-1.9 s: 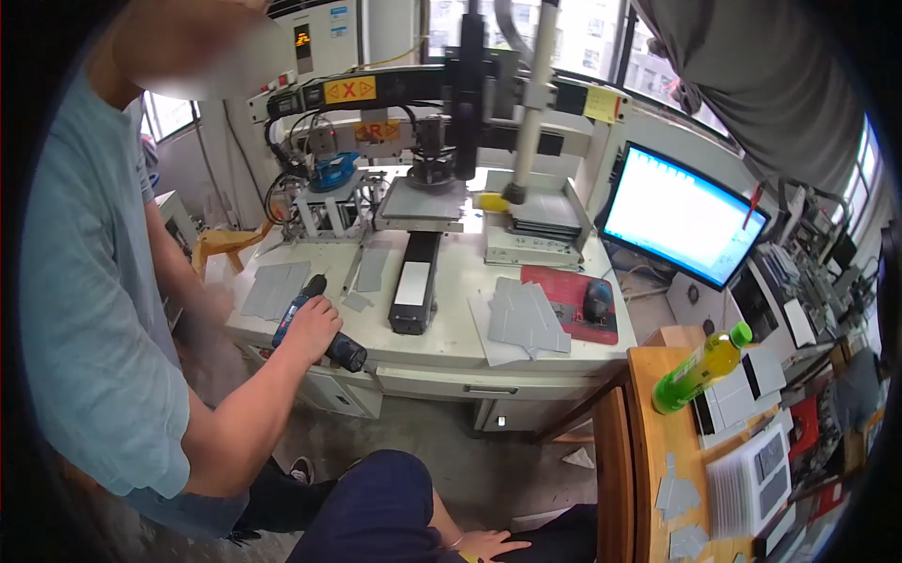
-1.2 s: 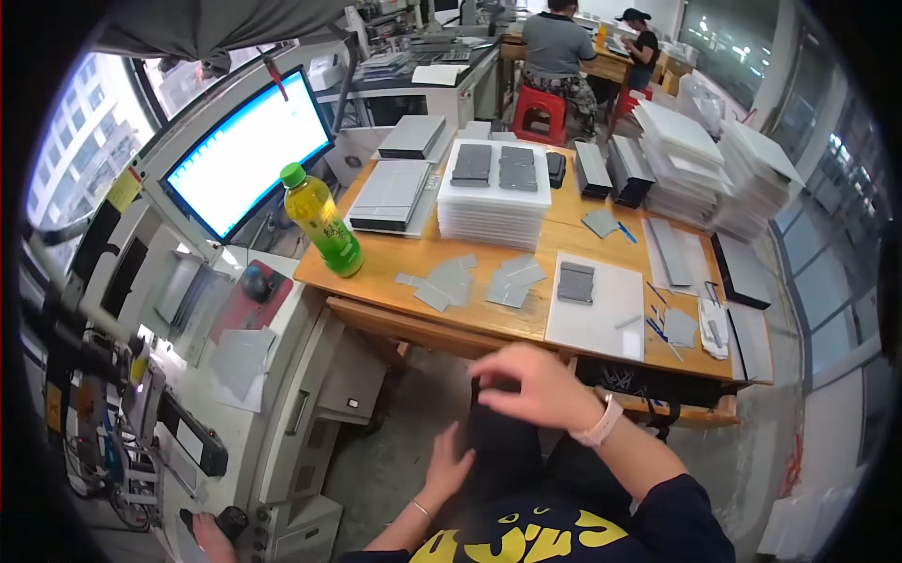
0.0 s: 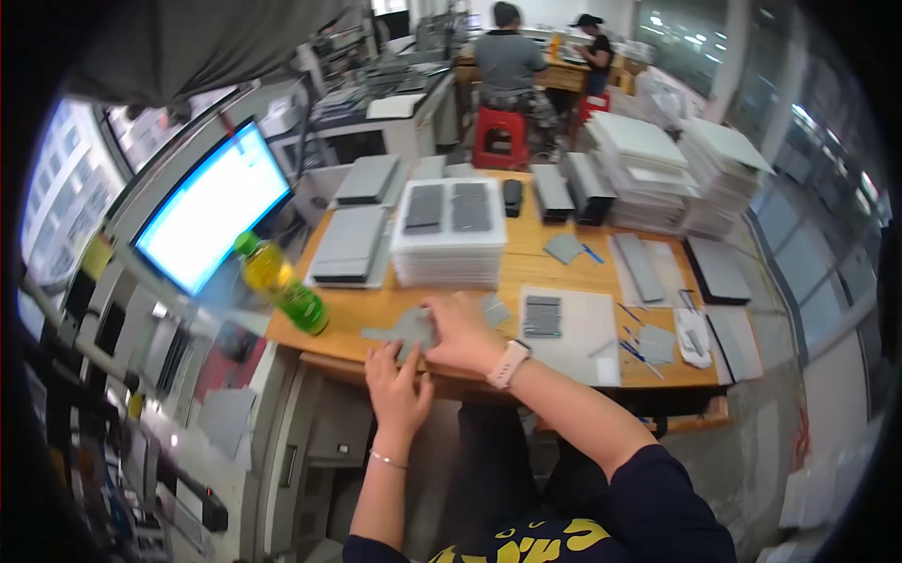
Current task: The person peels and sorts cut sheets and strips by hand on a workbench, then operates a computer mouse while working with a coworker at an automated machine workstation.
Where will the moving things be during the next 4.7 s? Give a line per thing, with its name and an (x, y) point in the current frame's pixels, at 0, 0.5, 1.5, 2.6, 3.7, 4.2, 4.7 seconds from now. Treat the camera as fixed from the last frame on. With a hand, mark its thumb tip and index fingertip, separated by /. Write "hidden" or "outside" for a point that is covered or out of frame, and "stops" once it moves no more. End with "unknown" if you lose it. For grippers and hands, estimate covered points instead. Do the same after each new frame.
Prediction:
small stack of gray cut sheets: (564, 248) (564, 248) (561, 251) (567, 222) (536, 515) (416, 480) (404, 525)
left hand: (422, 377)/(417, 345) (431, 388)/(424, 352) (497, 351)/(486, 322) (559, 230)/(555, 225) (524, 513)/(535, 463) (410, 494)/(422, 459) (419, 541)/(402, 479)
right hand: (427, 345)/(425, 307) (579, 267)/(564, 247) (574, 264)/(539, 238) (604, 210)/(577, 168) outside/(498, 431) (431, 520)/(378, 426) (442, 561)/(349, 469)

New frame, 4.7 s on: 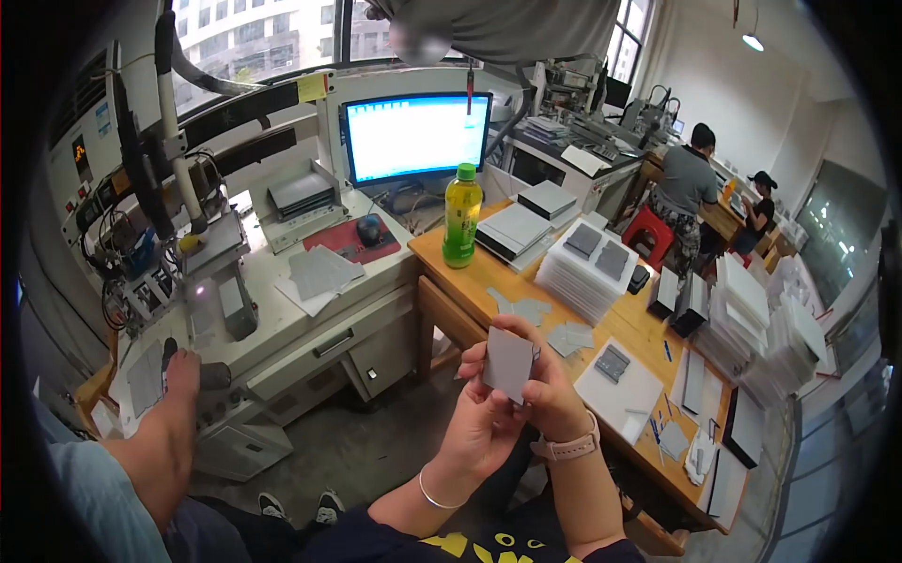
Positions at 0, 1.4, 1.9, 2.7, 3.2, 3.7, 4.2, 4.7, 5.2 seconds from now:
small stack of gray cut sheets: (507, 365) (522, 381) (523, 393) (500, 399) (496, 398) (495, 398) (491, 401) (482, 401) (456, 385)
left hand: (492, 395)/(503, 357) (513, 392)/(524, 385) (505, 394)/(520, 385) (489, 398)/(507, 397) (486, 399)/(503, 392) (487, 399)/(504, 390) (482, 400)/(498, 389) (475, 395)/(491, 388) (446, 381)/(459, 378)
right hand: (529, 389)/(492, 316) (486, 427)/(527, 322) (507, 421)/(511, 365) (491, 428)/(493, 361) (491, 426)/(494, 363) (490, 426)/(493, 366) (486, 428)/(486, 370) (477, 422)/(480, 369) (446, 403)/(449, 360)

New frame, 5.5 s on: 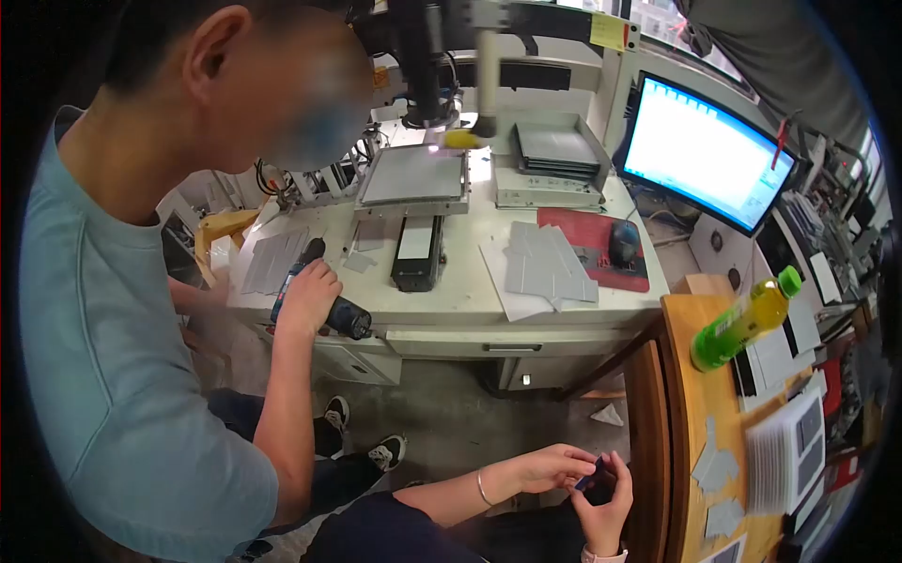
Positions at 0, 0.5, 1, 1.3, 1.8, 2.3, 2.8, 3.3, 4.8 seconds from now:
small stack of gray cut sheets: (596, 479) (580, 462) (578, 463) (579, 463) (585, 465) (568, 479) stops
left hand: (590, 468)/(603, 466) (577, 449)/(588, 450) (574, 451)/(584, 451) (576, 451)/(586, 450) (580, 453)/(589, 453) (569, 466)/(572, 467) (566, 467)/(564, 475) stops
right hand: (572, 489)/(610, 455) (561, 473)/(592, 438) (558, 473)/(588, 439) (560, 474)/(590, 440) (564, 474)/(597, 442) (547, 486)/(585, 459) (544, 487)/(582, 461) stops

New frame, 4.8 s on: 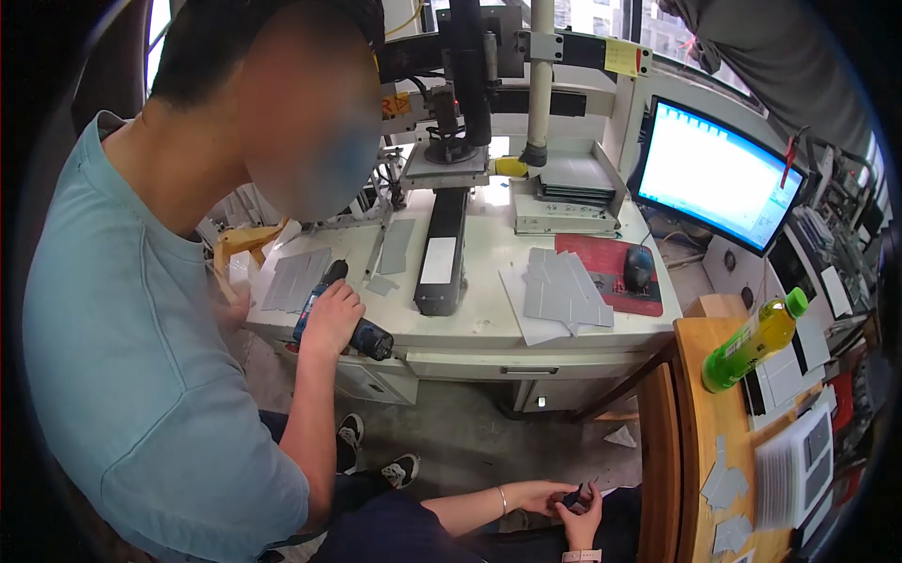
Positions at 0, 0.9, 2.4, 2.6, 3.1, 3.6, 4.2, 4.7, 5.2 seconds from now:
small stack of gray cut sheets: (576, 500) (574, 501) (575, 500) (575, 499) (576, 499) (576, 500) (578, 497) (568, 484) (564, 481)
left hand: (575, 488)/(582, 498) (574, 487)/(580, 497) (577, 486)/(582, 496) (576, 486)/(581, 495) (574, 487)/(578, 496) (576, 486)/(579, 496) (580, 482)/(583, 491) (567, 472)/(573, 480) (563, 468)/(570, 476)
right hand: (555, 506)/(591, 483) (555, 508)/(590, 484) (554, 508)/(589, 485) (554, 508)/(589, 484) (555, 508)/(589, 484) (555, 508)/(589, 484) (558, 505)/(592, 481) (547, 493)/(581, 466) (543, 491)/(579, 461)

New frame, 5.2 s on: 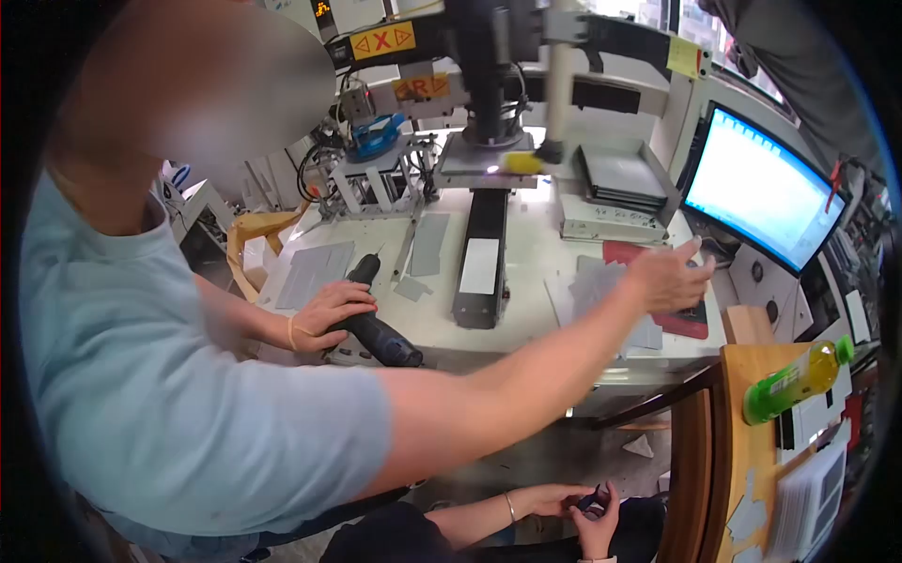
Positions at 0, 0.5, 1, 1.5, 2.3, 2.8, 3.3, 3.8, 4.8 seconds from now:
small stack of gray cut sheets: (592, 502) (607, 509) (607, 513) (608, 513) (604, 512) (602, 510) (604, 511) (600, 510) (590, 510)
left hand: (592, 489)/(597, 496) (605, 497)/(607, 505) (612, 501)/(613, 507) (611, 501)/(612, 508) (605, 501)/(608, 505) (605, 499)/(607, 508) (606, 501)/(607, 509) (604, 500)/(603, 509) (593, 500)/(597, 508)
right hand: (570, 512)/(608, 483) (585, 518)/(624, 494) (587, 519)/(624, 499) (587, 519)/(621, 499) (587, 519)/(622, 499) (585, 518)/(618, 499) (583, 518)/(619, 498) (579, 518)/(616, 498) (571, 521)/(605, 498)

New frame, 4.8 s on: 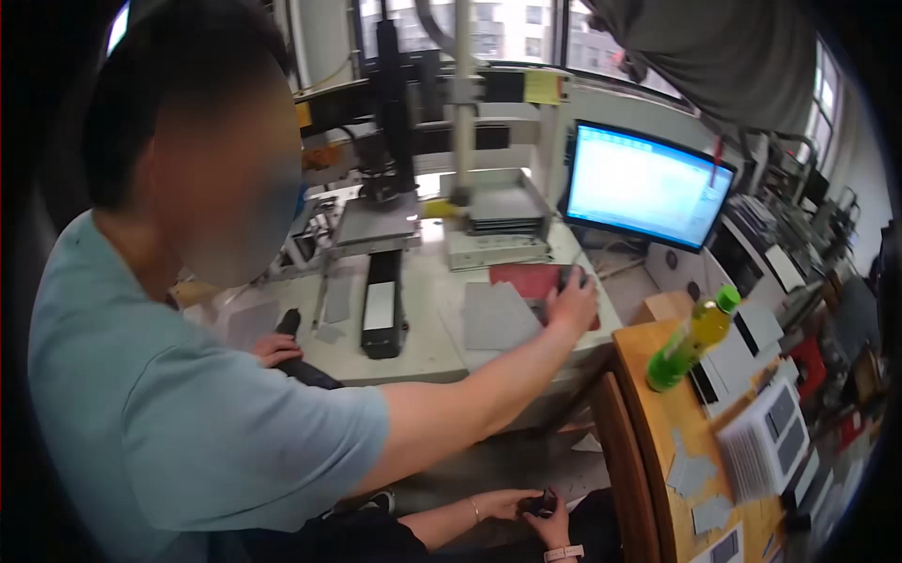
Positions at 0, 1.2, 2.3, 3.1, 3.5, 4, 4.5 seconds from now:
left hand: (538, 494)/(546, 502) (534, 498)/(540, 507) (374, 373)/(377, 367) (455, 350)/(452, 350) (456, 351)/(451, 355) (460, 373)/(454, 373) (464, 372)/(457, 371)

